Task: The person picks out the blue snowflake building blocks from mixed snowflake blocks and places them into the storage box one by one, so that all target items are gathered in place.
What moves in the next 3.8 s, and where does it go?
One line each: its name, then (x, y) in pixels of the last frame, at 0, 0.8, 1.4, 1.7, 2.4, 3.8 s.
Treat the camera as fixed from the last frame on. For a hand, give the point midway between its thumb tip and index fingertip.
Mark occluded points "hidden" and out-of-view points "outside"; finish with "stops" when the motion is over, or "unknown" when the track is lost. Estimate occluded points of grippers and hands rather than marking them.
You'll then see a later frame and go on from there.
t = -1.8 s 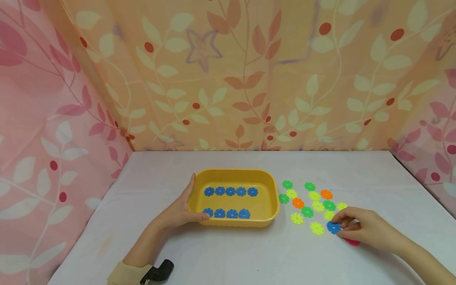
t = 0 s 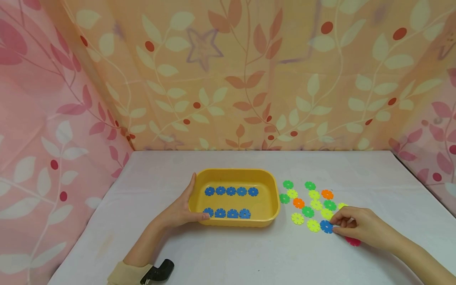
blue snowflake block: (327, 226) (312, 216) (283, 205) (266, 203) (251, 211) (257, 214)
right hand: (333, 230) (320, 220) (290, 207) (272, 203) (256, 210) (255, 209)

